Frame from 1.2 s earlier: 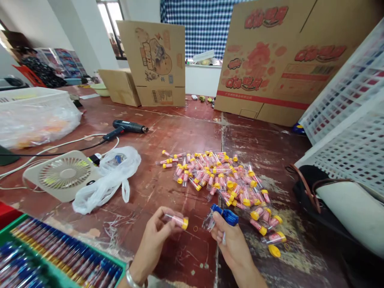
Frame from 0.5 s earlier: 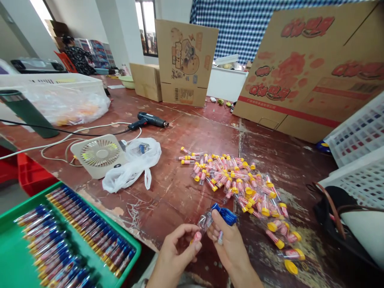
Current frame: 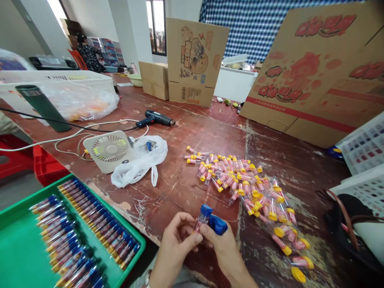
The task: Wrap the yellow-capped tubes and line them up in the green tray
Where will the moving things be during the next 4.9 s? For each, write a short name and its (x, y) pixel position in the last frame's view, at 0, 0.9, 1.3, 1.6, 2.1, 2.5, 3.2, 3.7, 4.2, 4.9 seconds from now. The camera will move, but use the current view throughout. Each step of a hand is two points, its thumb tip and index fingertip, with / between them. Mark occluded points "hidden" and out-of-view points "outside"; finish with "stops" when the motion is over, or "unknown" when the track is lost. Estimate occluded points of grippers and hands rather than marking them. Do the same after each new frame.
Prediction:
yellow-capped pink tube: (200, 226) (192, 221) (185, 225) (98, 266) outside hidden hidden hidden hidden hidden
bunch of blue plastic sleeves: (217, 225) (206, 226) (201, 230) (194, 232) (189, 235) (197, 233) (241, 217) (245, 216) (242, 215) (230, 216)
yellow-capped pink tube: hidden hidden hidden hidden hidden hidden hidden (204, 168) (203, 209) (202, 224)
left hand: (204, 235)/(196, 224) (189, 226)/(186, 226) (180, 236)/(179, 232) (100, 272)/(100, 268) outside (160, 261)/(158, 256) (219, 197)/(215, 202) (210, 182)/(211, 178) (201, 215)/(198, 212) (202, 232)/(201, 227)
right hand: (202, 223)/(204, 230) (190, 223)/(194, 234) (182, 231)/(189, 242) (177, 238)/(181, 229) (176, 237)/(180, 242) (185, 232)/(188, 239) (234, 213)/(236, 224) (239, 211)/(241, 220) (236, 209)/(238, 218) (219, 211)/(223, 220)

